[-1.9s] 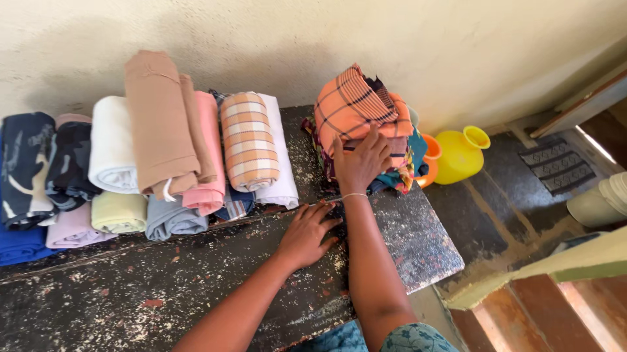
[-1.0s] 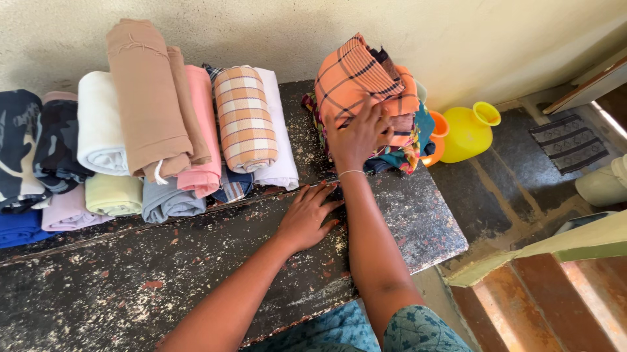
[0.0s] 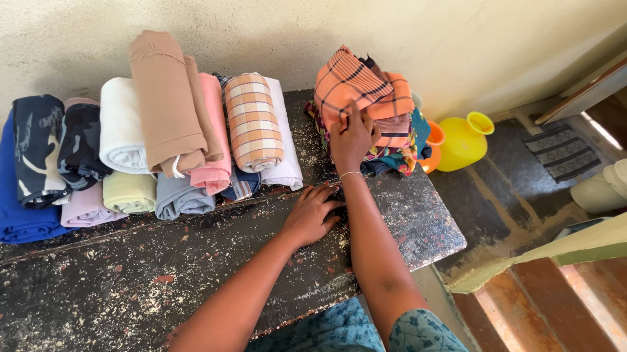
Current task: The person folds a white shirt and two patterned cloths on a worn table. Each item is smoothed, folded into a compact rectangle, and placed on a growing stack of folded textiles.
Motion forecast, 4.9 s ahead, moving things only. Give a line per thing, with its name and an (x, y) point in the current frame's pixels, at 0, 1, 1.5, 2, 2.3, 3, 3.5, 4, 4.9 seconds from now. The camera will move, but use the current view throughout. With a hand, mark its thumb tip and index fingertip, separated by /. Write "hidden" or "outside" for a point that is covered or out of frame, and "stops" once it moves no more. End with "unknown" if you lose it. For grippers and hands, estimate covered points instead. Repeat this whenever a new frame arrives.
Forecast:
orange checked cloth with navy border: (361, 93) (374, 136) (364, 208) (336, 235) (337, 242) (331, 246) (337, 253) (353, 250) (340, 252)
left hand: (337, 221)/(341, 205) (301, 170)/(326, 170) (316, 193)/(323, 184) (240, 197)/(256, 202) (269, 223)/(264, 198) (309, 284)/(306, 262) (271, 248)/(268, 235) (296, 294)/(304, 284) (323, 347)/(326, 328)
right hand: (336, 119)/(351, 100) (383, 172)/(395, 158) (377, 231)/(391, 206) (322, 287)/(312, 272) (315, 313)/(292, 297) (390, 254)/(375, 240) (386, 210)/(392, 212) (418, 222)/(413, 212) (425, 253)/(409, 246)

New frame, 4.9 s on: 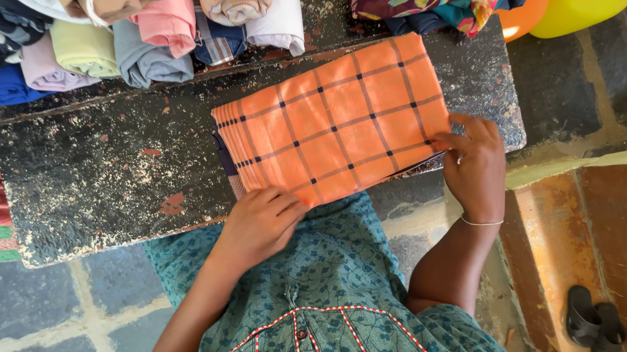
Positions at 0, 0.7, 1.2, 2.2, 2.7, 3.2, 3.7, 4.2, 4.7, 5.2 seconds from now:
orange checked cloth with navy border: (331, 125) (338, 123) (333, 124) (287, 144) (258, 147) (282, 141) (353, 103) (343, 100) (347, 98) (388, 109)
left hand: (299, 222)/(304, 205) (306, 149)/(285, 111) (309, 161)/(286, 127) (248, 197)/(257, 180) (167, 202)/(154, 191) (268, 163)/(258, 145) (313, 78)/(298, 29) (297, 78)/(286, 51) (287, 63)/(273, 42) (313, 86)/(290, 49)
right hand: (454, 145)/(435, 134) (330, 147)/(348, 93) (417, 97)/(441, 69) (348, 184)/(346, 146) (280, 216)/(264, 172) (294, 201)/(291, 166) (326, 159)/(332, 126) (302, 134)/(319, 96) (332, 116)/(334, 108) (527, 109)/(517, 70)

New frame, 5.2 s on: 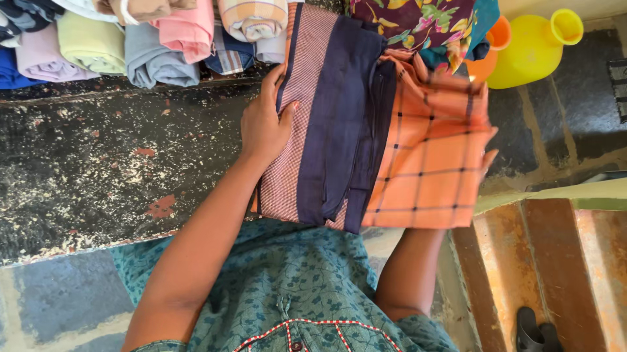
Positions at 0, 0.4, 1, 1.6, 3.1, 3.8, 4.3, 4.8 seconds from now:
orange checked cloth with navy border: (367, 132) (367, 129) (376, 128) (373, 125) (375, 118) (376, 122) (379, 127) (356, 124)
left hand: (298, 102)/(282, 64) (294, 100)/(276, 62) (339, 146)/(344, 105) (322, 111)/(330, 99) (341, 145)/(350, 116) (346, 161)/(349, 120) (282, 77)/(316, 77) (284, 74)/(310, 67)
right hand: (484, 147)/(478, 112) (496, 148)/(485, 119) (446, 145)/(462, 136) (357, 148)/(394, 96) (372, 135)/(412, 88) (455, 160)/(489, 170) (460, 175)/(456, 167) (380, 153)/(386, 122)

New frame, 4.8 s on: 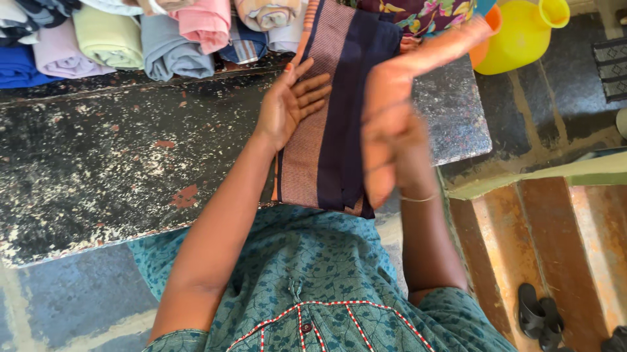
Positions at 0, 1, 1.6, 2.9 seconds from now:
orange checked cloth with navy border: (358, 112) (340, 111) stops
left hand: (286, 66)/(310, 59) (316, 112)/(312, 72) (312, 174)/(319, 138) (309, 186)/(311, 174)
right hand: (383, 140)/(386, 109) (339, 149)/(349, 116) (342, 153)/(353, 123) (358, 195)/(359, 179)

